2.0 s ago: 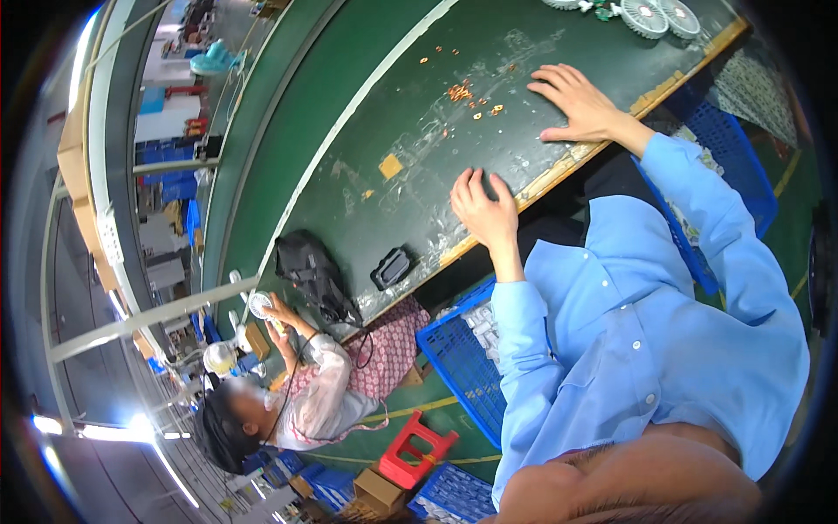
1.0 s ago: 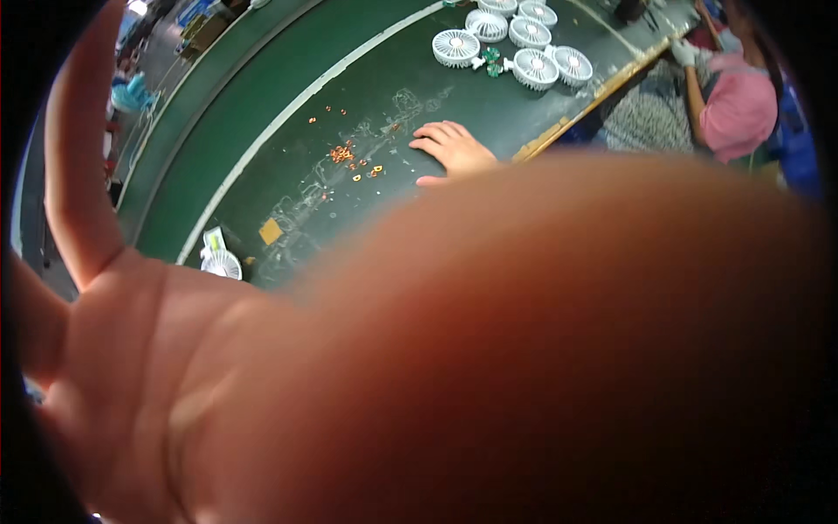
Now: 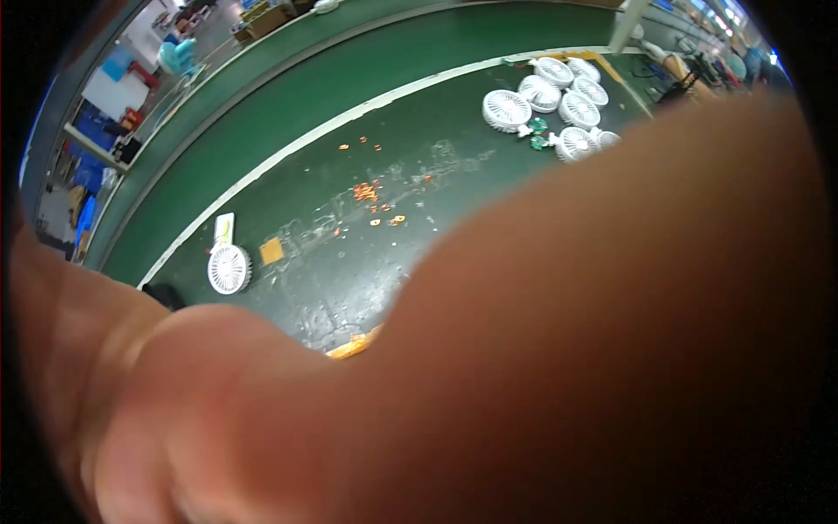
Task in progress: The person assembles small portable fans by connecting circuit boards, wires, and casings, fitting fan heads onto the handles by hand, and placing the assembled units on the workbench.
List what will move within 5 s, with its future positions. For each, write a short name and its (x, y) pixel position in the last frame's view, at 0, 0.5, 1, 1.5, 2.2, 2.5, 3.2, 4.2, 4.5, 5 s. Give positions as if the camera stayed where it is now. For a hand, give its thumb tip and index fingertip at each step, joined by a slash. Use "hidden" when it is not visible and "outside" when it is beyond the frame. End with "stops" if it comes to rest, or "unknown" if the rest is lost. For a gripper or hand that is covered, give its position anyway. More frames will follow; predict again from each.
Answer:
white fan head with circuit board: (229, 269) (229, 269) (229, 269) (229, 269) (254, 241) (464, 297) (499, 406) (494, 404) (500, 399) (503, 407)
white fan handle with green label: (224, 229) (224, 229) (224, 229) (224, 229) (225, 225) (540, 237) (551, 393) (534, 400) (531, 399) (534, 406)
right hand: (562, 245)/(632, 165) (622, 252)/(709, 98) (607, 265)/outside unknown

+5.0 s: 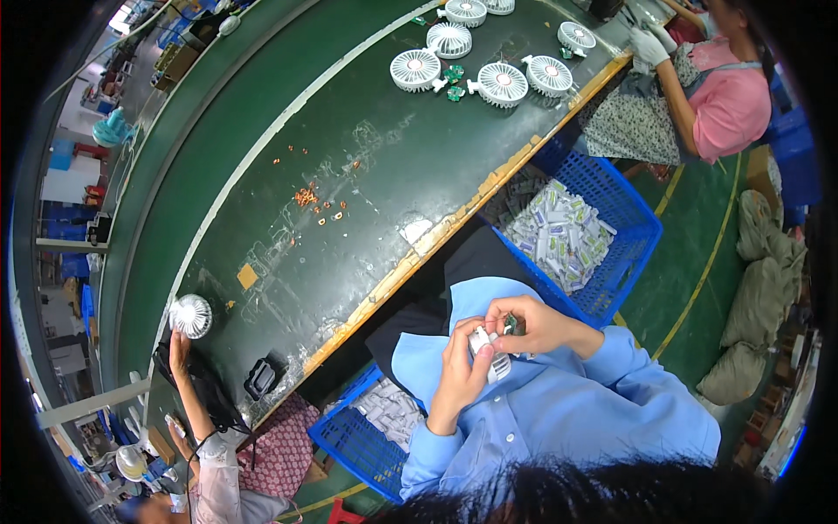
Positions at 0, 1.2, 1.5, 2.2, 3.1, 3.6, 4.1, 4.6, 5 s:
white fan head with circuit board: (494, 359) (461, 372) (467, 328) (481, 332) (455, 277) (464, 162) (476, 95) stops
white fan handle with green label: (521, 354) (512, 367) (522, 367) (553, 355) hidden hidden hidden hidden hidden
white fan head with circuit board: (191, 316) (191, 316) (191, 316) (191, 316) (191, 316) (191, 316) (225, 286) (414, 302) (448, 313)
white fan handle with green label: hidden (207, 264) (207, 264) (207, 264) (207, 264) (207, 264) (211, 266) (474, 217) (542, 278)
left hand: (490, 344)/(483, 322) (456, 355)/(454, 352) (482, 366)/(488, 337) (469, 343)/(464, 342) (502, 308)/(505, 292) (353, 270)/(314, 248) (245, 277)/(213, 286) (454, 297)/(396, 240) (447, 322)/(422, 287)
right hand: (495, 346)/(491, 334) (497, 363)/(501, 363) (493, 359)/(495, 377) (527, 353)/(535, 370) (481, 317)/(466, 280) (460, 183)/(477, 158) (488, 138)/(473, 92) (438, 228)/(468, 168) (508, 289)/(504, 242)

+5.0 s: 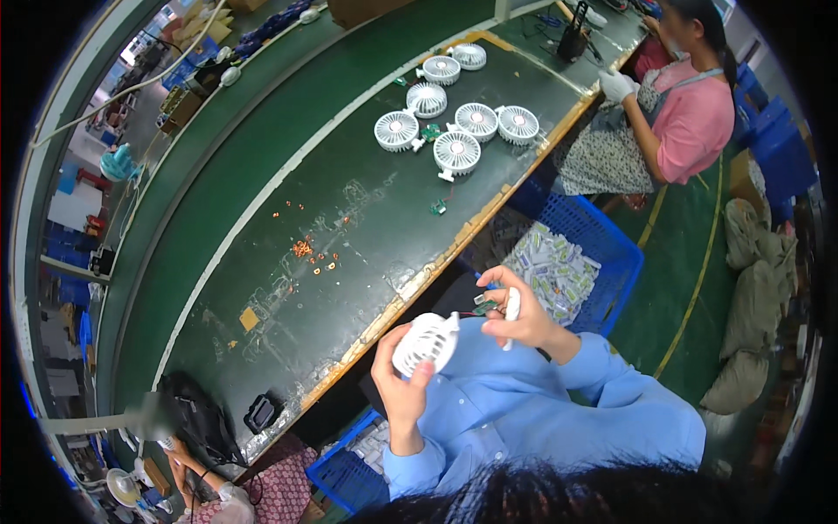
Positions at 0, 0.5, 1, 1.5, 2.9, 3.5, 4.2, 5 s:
white fan head with circuit board: (424, 346) (472, 359) hidden hidden hidden (425, 245) (455, 160) (455, 160)
white fan handle with green label: (512, 314) (506, 342) (492, 362) (510, 367) hidden hidden hidden hidden
white fan head with circuit board: hidden hidden hidden hidden (150, 393) (150, 393) (322, 333) (426, 366)
white fan handle with green label: hidden hidden hidden hidden hidden (278, 282) (388, 293) (472, 351)
left hand: (431, 359)/(408, 329) (487, 368)/(468, 340) (479, 363)/(476, 349) (474, 362)/(474, 358) (459, 352)/(450, 344) (348, 330)/(313, 320) (356, 336)/(318, 300) (442, 379)/(424, 334)
right hand: (484, 327)/(480, 286) (501, 375)/(470, 333) (482, 351)/(476, 342) (480, 362)/(490, 367) (478, 325)/(450, 298) (439, 255)/(424, 212) (383, 303)/(363, 268) (464, 326)/(469, 338)

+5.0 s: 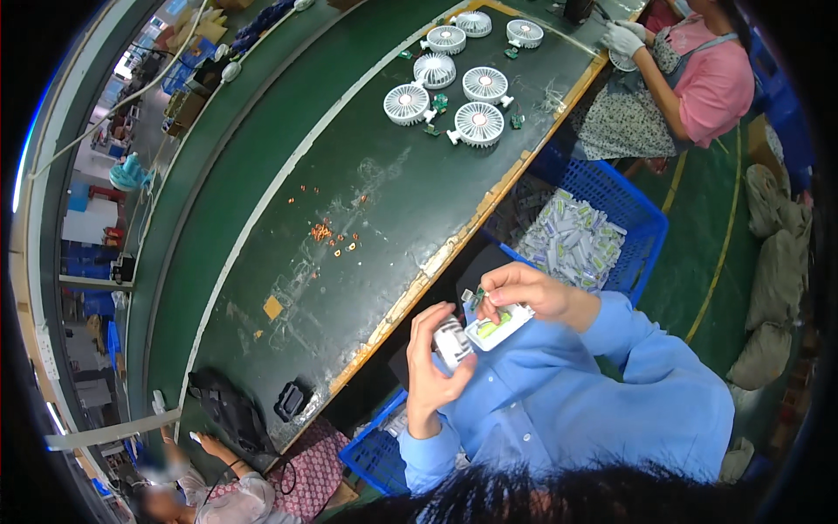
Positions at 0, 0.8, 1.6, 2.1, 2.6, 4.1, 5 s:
white fan head with circuit board: (452, 343) (454, 327) (452, 245) (456, 120) stops
white fan handle with green label: (499, 325) (570, 321) hidden hidden hidden hidden hidden
left hand: (469, 355)/(450, 309) (438, 339)/(431, 331) (418, 309)/(393, 296) (350, 338)/(324, 336) (326, 325)/(309, 319) (300, 307)/(285, 308) (301, 309)/(286, 309)
right hand: (490, 299)/(496, 311) (567, 316)/(576, 319) (457, 268)/(444, 238) (462, 146)/(447, 121) (411, 208)/(408, 205) (417, 209)/(414, 211) (418, 209)/(415, 213)

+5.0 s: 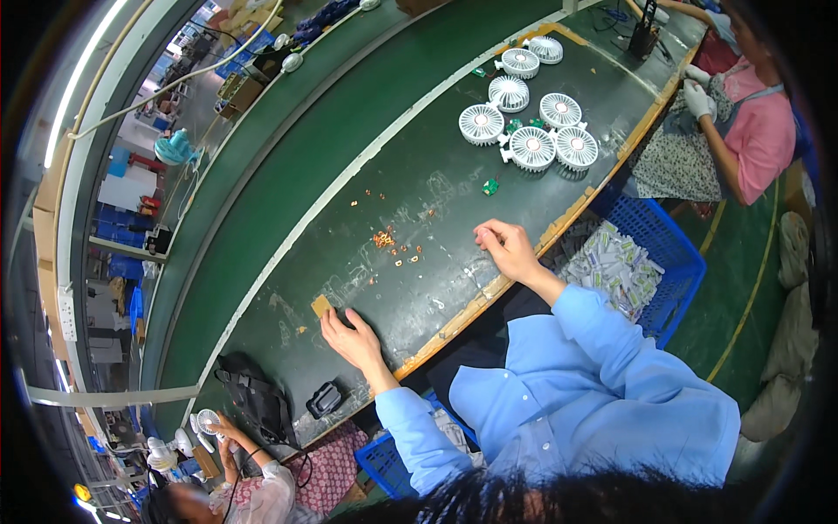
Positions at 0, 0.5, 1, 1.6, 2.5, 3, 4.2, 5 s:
white fan head with circuit board: hidden hidden (197, 401) (197, 401) (340, 276) (378, 256) (543, 325) (496, 321)
white fan handle with green label: hidden hidden hidden hidden (307, 312) (462, 333) (604, 351) (626, 286)
left hand: (348, 310)/(332, 308) (346, 312)/(329, 309) (356, 305)/(339, 304) (361, 304)/(345, 300) (357, 283)/(314, 277) (370, 325)/(360, 247) (577, 334)/(585, 318) (519, 335)/(510, 316)
right hand: (481, 229)/(476, 231) (480, 229)/(475, 232) (485, 233)/(485, 222) (490, 233)/(485, 226) (483, 233)/(480, 233) (466, 318)/(452, 268) (585, 330)/(591, 350) (617, 296)/(625, 276)

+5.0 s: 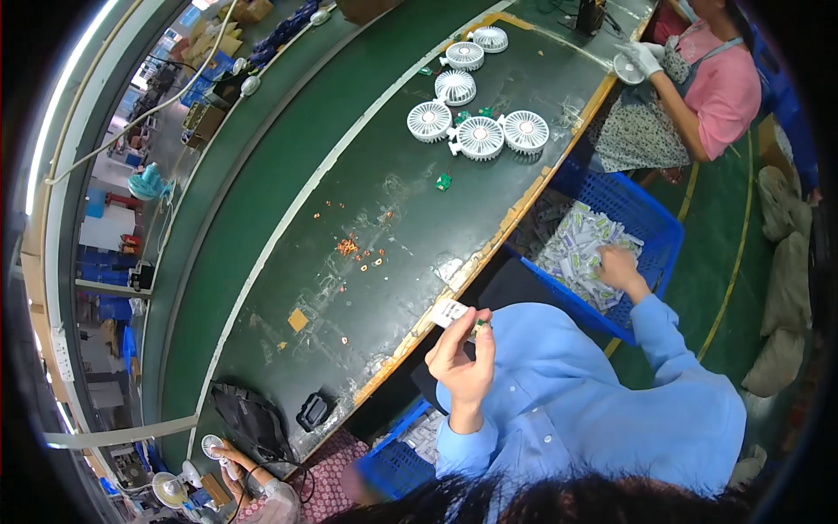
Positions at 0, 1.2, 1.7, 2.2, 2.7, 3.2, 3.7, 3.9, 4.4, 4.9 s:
white fan head with circuit board: (452, 313) (498, 139) (499, 123) stops
white fan head with handle: hidden hidden hidden hidden hidden hidden (202, 420) (202, 420) (299, 309) (291, 332)
left hand: (485, 325)/(472, 307) (397, 335)/(350, 342) (377, 312)/(334, 311) (439, 292)/(388, 281) (424, 257)/(376, 240) (374, 275)/(323, 287) (395, 218)/(339, 219) (366, 218)/(320, 222) (317, 291)/(267, 303) (295, 322)/(260, 303)
right hand: (593, 273)/(600, 253) (509, 166)/(497, 130) (454, 203)/(447, 170) (447, 215)/(446, 180) (446, 214)/(448, 178) (447, 213)/(447, 179) (448, 216)/(448, 181) (446, 216)/(447, 181) (449, 214)/(449, 181) (460, 216)/(454, 191)

